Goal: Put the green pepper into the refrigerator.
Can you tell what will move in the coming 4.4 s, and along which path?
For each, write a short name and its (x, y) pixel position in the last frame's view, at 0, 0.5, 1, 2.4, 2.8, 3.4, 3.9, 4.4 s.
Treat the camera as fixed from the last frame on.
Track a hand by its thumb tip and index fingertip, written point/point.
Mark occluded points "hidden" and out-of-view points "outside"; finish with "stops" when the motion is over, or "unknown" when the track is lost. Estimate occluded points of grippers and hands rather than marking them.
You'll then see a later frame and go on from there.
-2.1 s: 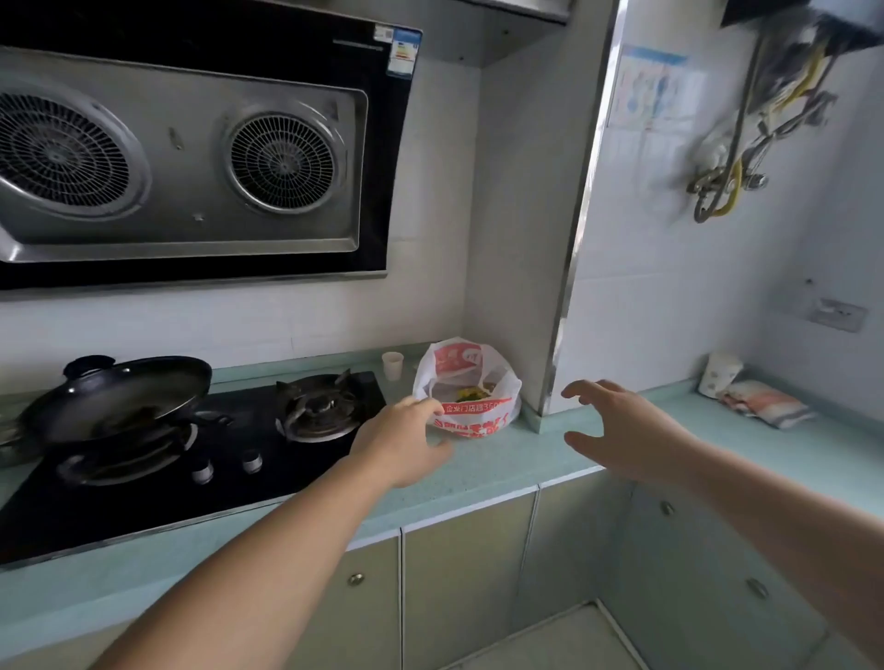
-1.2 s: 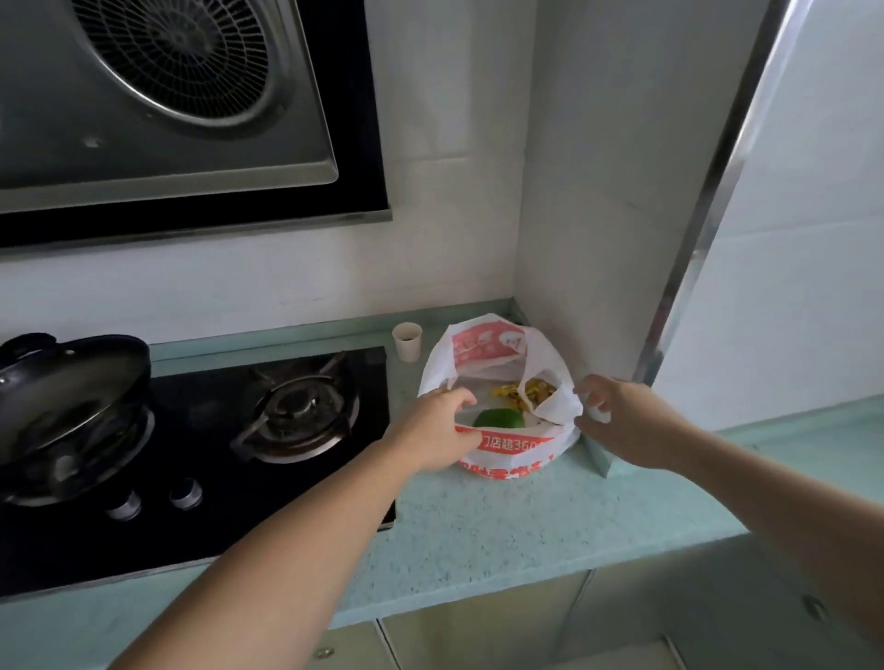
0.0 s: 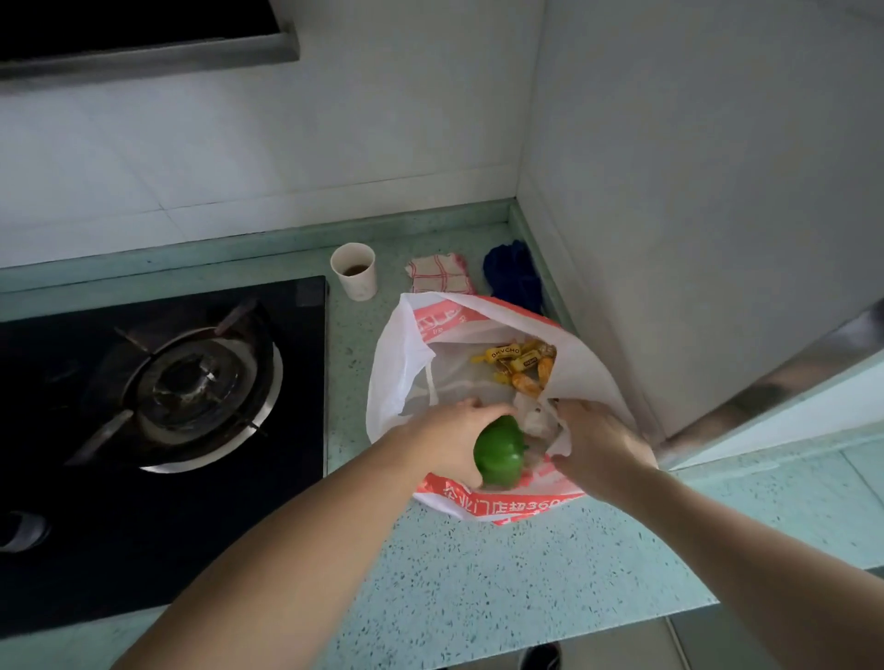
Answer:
green bell pepper: (499, 450) (473, 429) (459, 406) hidden hidden hidden hidden hidden
left hand: (476, 483)/(514, 413) (474, 467)/(487, 393) (479, 431)/(468, 370) unknown
right hand: (553, 453)/(555, 420) (505, 422)/(506, 414) (522, 436)/(510, 410) unknown

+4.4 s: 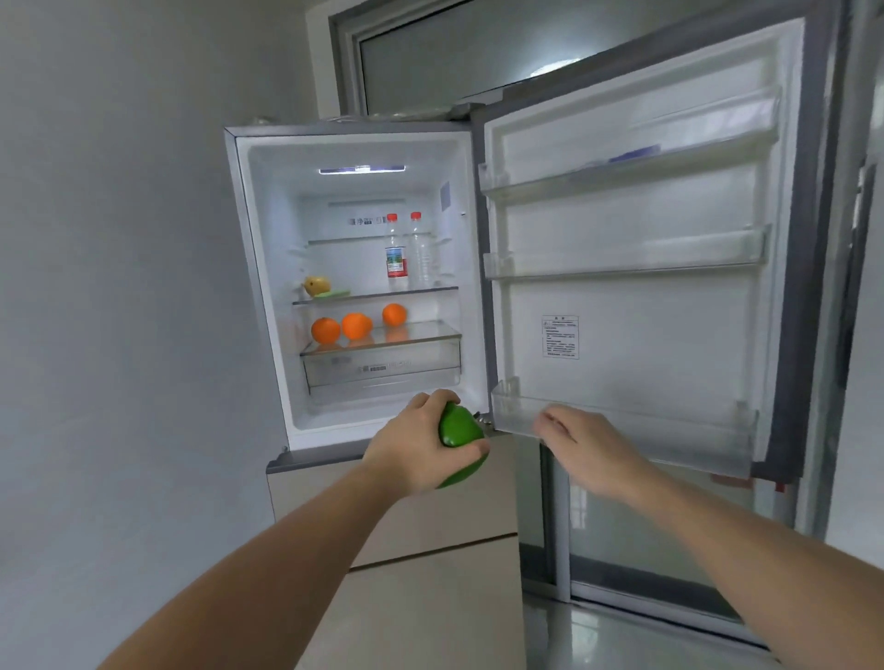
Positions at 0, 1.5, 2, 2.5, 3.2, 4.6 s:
green bell pepper: (459, 438) (463, 359) (408, 323) (341, 293) (348, 271) (354, 279)
left hand: (489, 437)/(462, 398) (480, 361)/(464, 337) (426, 347)/(407, 300) (342, 313)/(337, 274) (338, 280)/(338, 256) (346, 281)/(345, 264)
right hand: (537, 417)/(550, 448) (510, 371)/(511, 376) (402, 331)/(406, 305) (336, 296)/(344, 276) (342, 268)/(351, 254) (360, 280)/(359, 266)

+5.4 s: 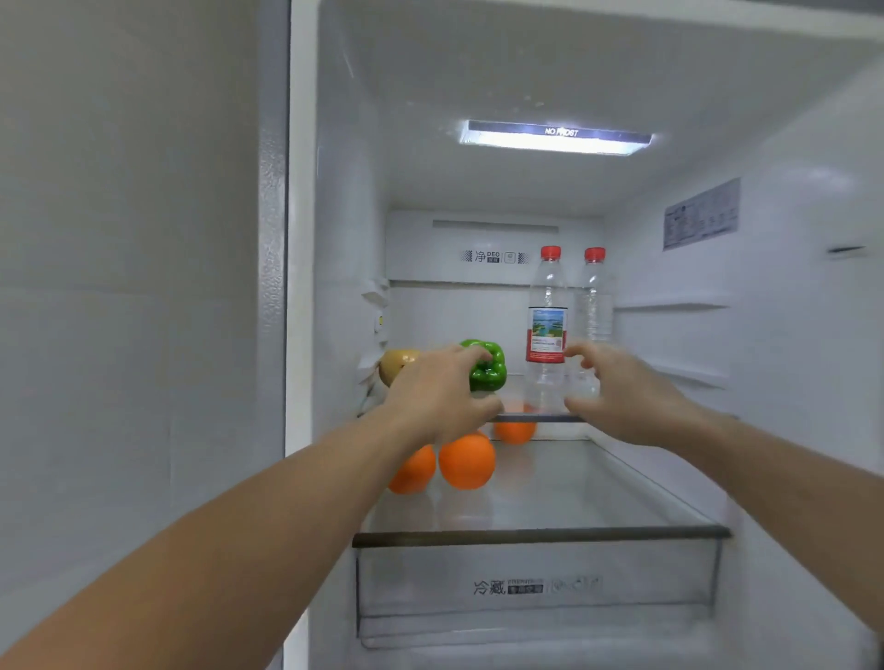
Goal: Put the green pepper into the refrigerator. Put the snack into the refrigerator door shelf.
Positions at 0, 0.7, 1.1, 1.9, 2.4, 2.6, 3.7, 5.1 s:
left hand: (497, 393)/(489, 347) outside/(854, 504) unknown
right hand: (565, 397)/(560, 349) outside unknown

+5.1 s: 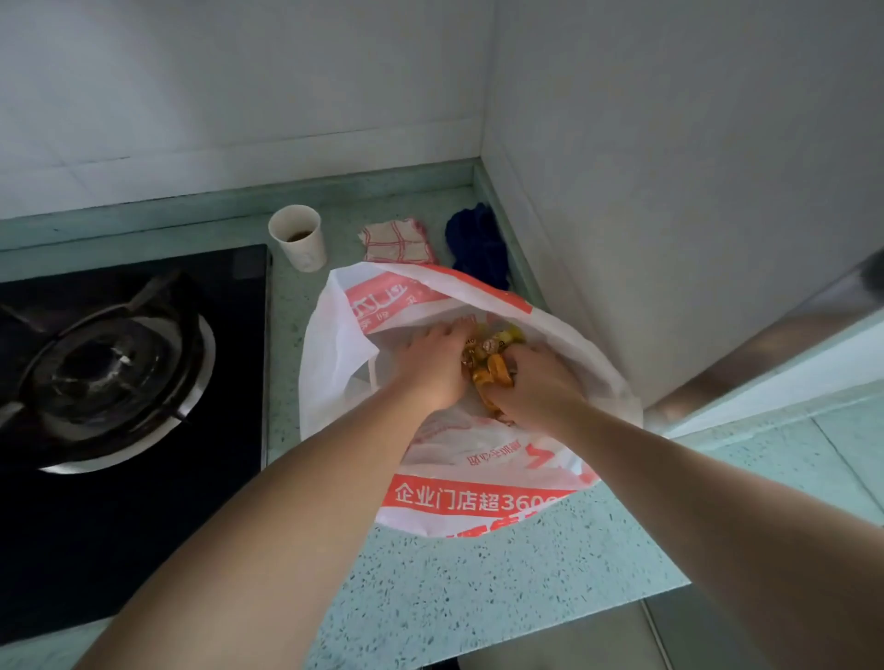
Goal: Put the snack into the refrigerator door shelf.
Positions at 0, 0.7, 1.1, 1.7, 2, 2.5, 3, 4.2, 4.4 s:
yellow wrapped snacks: (474, 352) (433, 327) (430, 311) hidden hidden hidden hidden hidden hidden
orange-gold wrapped snacks: (497, 369) (492, 327) (527, 319) hidden hidden hidden hidden hidden hidden
left hand: (461, 365)/(474, 319) (433, 335)/(431, 334) (444, 319)/(442, 347) unknown
right hand: (475, 379)/(494, 367) (487, 324)/(480, 335) (506, 302)/(512, 360) unknown

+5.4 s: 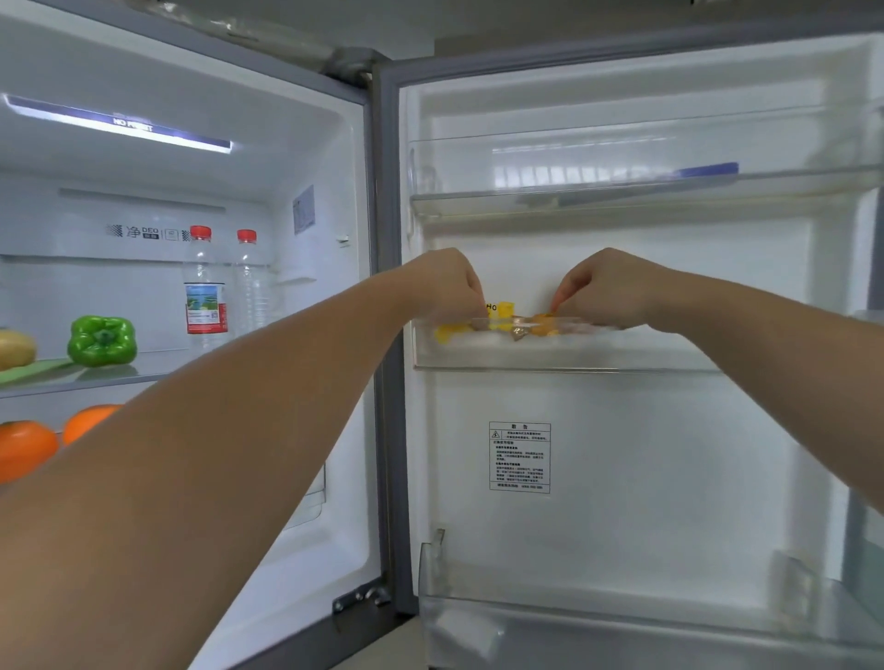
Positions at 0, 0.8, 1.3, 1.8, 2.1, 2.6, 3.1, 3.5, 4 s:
yellow wrapped snacks: (477, 321) (493, 350) (493, 350) hidden hidden hidden hidden hidden hidden
orange-gold wrapped snacks: (544, 325) (551, 357) (551, 357) hidden hidden hidden hidden hidden hidden
left hand: (484, 316)/(483, 319) (500, 376)/(512, 340) outside/(723, 627) unknown
right hand: (561, 322)/(556, 325) (586, 371)/(571, 324) outside unknown

